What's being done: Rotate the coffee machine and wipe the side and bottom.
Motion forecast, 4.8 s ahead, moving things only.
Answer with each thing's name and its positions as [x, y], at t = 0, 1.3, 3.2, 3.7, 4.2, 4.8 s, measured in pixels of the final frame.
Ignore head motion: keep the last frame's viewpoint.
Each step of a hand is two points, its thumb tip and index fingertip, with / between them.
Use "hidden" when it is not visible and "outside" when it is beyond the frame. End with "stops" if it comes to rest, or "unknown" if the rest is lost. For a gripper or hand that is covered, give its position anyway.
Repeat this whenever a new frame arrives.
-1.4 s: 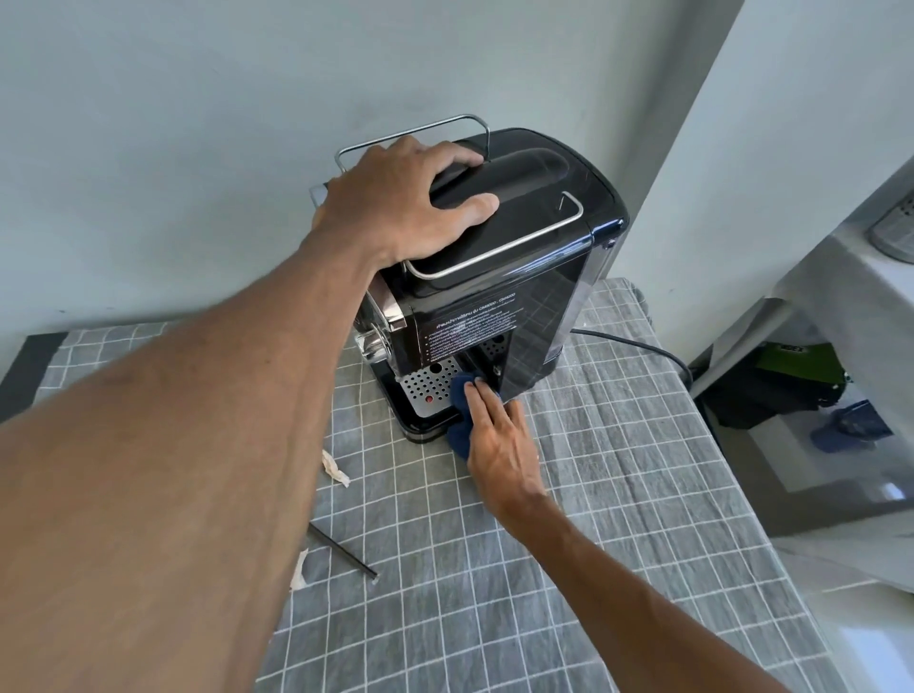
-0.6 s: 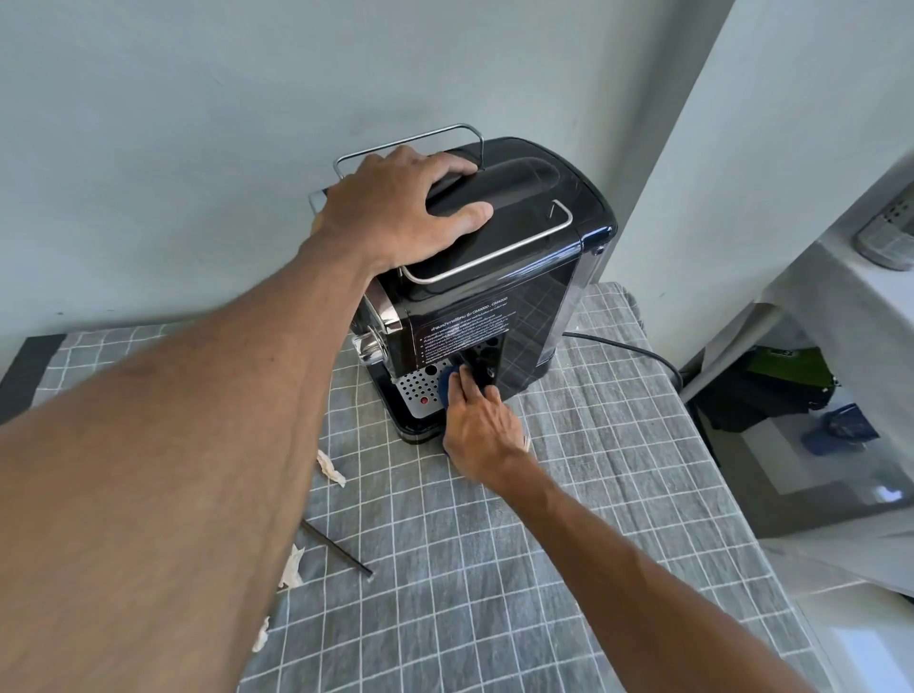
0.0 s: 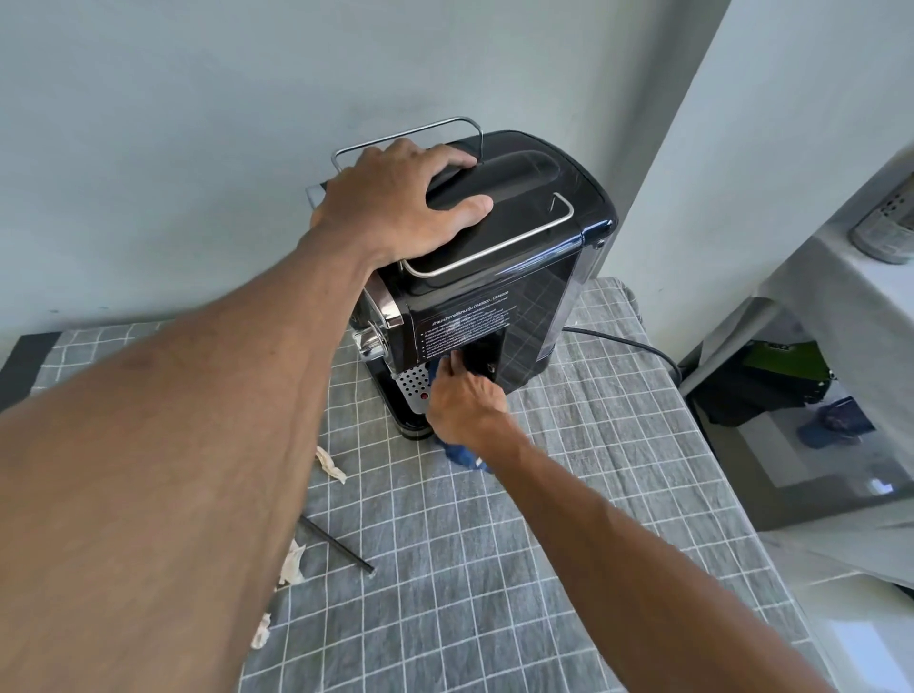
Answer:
blue cloth: [460, 453] [420, 427] [456, 432] [469, 428] [492, 391] [565, 182]
right hand: [449, 398]/[451, 355] [415, 428]/[419, 406] [474, 406]/[485, 393] [506, 397]/[498, 414] [532, 362]/[541, 342] [567, 126]/[553, 140]

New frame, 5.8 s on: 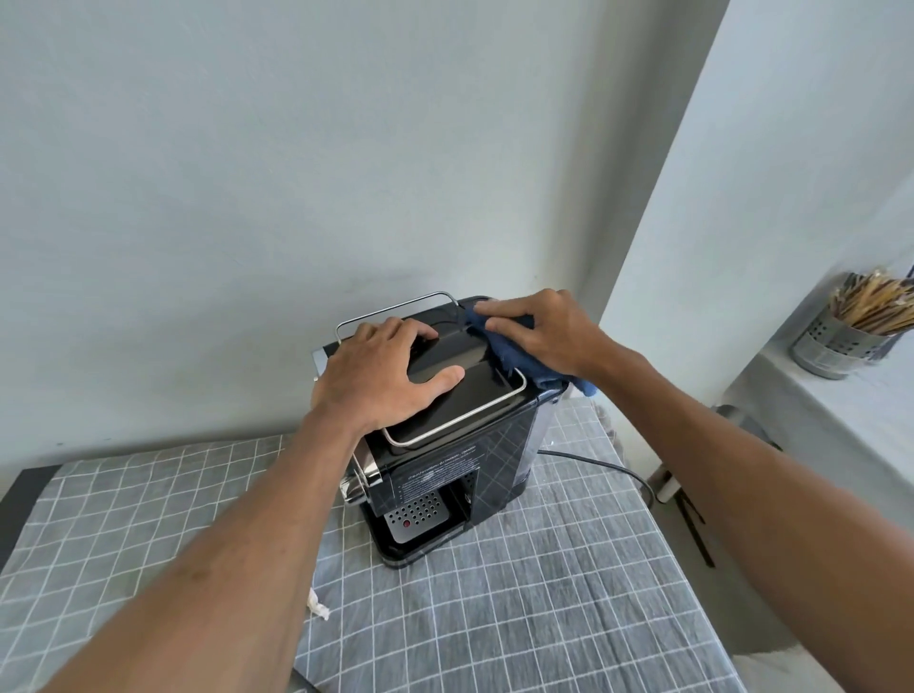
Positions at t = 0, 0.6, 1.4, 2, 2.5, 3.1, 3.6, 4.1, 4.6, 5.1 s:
blue cloth: [526, 360] [546, 413] [479, 442] [492, 460] [470, 530] [424, 589] [462, 683] outside stops
left hand: [461, 367]/[433, 334] [462, 364]/[434, 337] [463, 363]/[434, 336] [463, 368]/[433, 337] [464, 368]/[431, 338] [463, 368]/[431, 337] [466, 371]/[433, 334] [465, 372]/[433, 336] [461, 374]/[434, 341] [445, 344]/[399, 299]
right hand: [494, 323]/[479, 311] [544, 384]/[528, 360] [494, 432]/[515, 403] [505, 453]/[522, 427] [493, 508]/[500, 503] [429, 585]/[432, 551] outside/[469, 633] [452, 636]/[476, 570] [450, 412]/[469, 413] [462, 400]/[476, 402]

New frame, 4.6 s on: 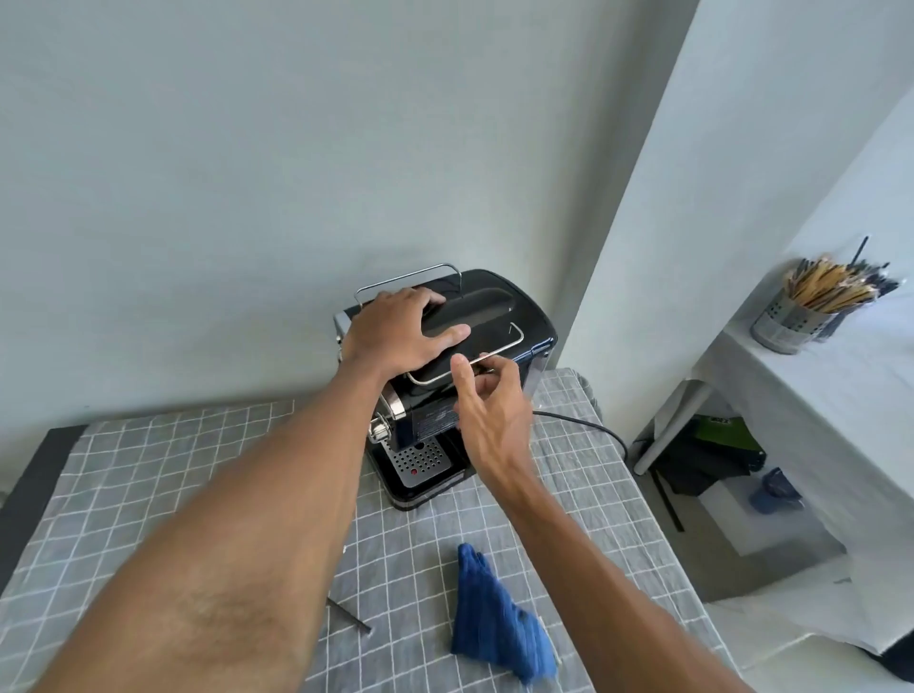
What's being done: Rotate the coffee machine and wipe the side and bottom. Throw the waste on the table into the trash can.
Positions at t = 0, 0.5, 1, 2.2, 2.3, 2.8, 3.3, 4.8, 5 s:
black coffee machine: [443, 386] [446, 377] [443, 373] [473, 381] [478, 384] [485, 394] [483, 395] [484, 386] [484, 386]
left hand: [468, 327]/[443, 302] [454, 302]/[412, 266] [432, 294]/[413, 279] [424, 334]/[412, 321] [431, 337]/[416, 324] [446, 358]/[429, 344] [454, 346]/[423, 343] [437, 595]/[429, 598] [362, 594]/[350, 599]
right hand: [463, 352]/[476, 358] [470, 345]/[481, 349] [472, 346]/[481, 351] [542, 298]/[534, 310] [543, 296]/[525, 304] [551, 304]/[529, 311] [546, 304]/[532, 319] [473, 578]/[476, 583] [397, 578]/[400, 581]

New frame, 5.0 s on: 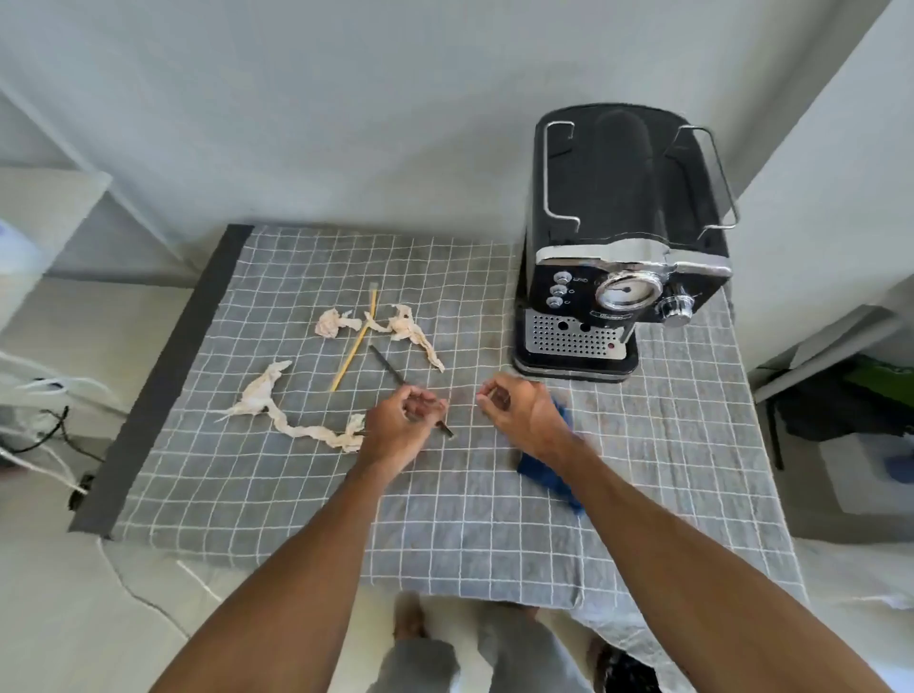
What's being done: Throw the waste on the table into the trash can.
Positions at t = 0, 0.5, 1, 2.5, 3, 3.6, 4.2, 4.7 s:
black straw: [400, 380] [368, 371] [386, 310] [396, 309] [647, 448] outside hidden hidden
yellow straw: [356, 344] [356, 344] [356, 344] [436, 338] [644, 465] outside outside outside
long twisted tissue: [286, 417] [304, 422] [284, 358] [390, 355] [570, 453] [680, 692] outside outside
small crumpled tissue: [394, 411] [386, 410] [412, 336] hidden hidden hidden hidden hidden
crumpled tissue with tail: [410, 332] [410, 332] [410, 332] [419, 346] [631, 484] outside hidden hidden
crumpled tissue wad: [336, 323] [336, 323] [336, 323] [360, 315] [584, 433] outside hidden hidden
left hand: [447, 401]/[436, 402] [346, 447]/[335, 427] [265, 363]/[263, 359] [365, 349]/[359, 326] [584, 490]/[578, 453] outside outside [857, 648]/[824, 630]
right hand: [478, 399]/[480, 402] [375, 412]/[397, 387] [411, 339]/[413, 333] [395, 351]/[411, 347] [611, 486]/[622, 488] outside outside [851, 619]/[844, 605]

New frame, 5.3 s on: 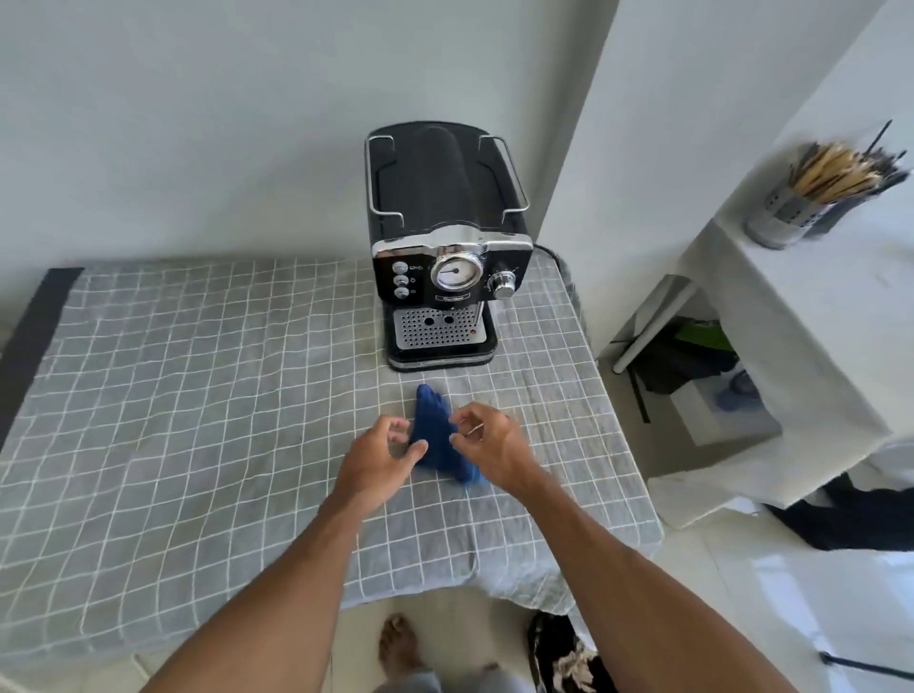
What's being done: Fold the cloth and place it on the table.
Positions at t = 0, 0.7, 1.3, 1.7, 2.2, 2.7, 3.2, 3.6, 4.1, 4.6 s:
blue cloth: [437, 437] [437, 433] [443, 416] [438, 395] [428, 382] [433, 393] [440, 391] [432, 391] [421, 395] [415, 373]
left hand: [424, 442]/[410, 427] [420, 428]/[412, 422] [435, 393]/[429, 378] [418, 361]/[408, 359] [387, 358]/[393, 346] [387, 357]/[402, 345] [400, 360]/[412, 359] [387, 356]/[400, 360] [387, 350]/[401, 361] [367, 353]/[381, 351]
right hand: [459, 439]/[457, 426] [447, 470]/[452, 430] [450, 444]/[461, 402] [470, 400]/[473, 394] [472, 376]/[473, 368] [473, 375]/[466, 365] [481, 387]/[478, 382] [464, 401]/[459, 393] [450, 396]/[448, 391] [464, 365]/[462, 359]

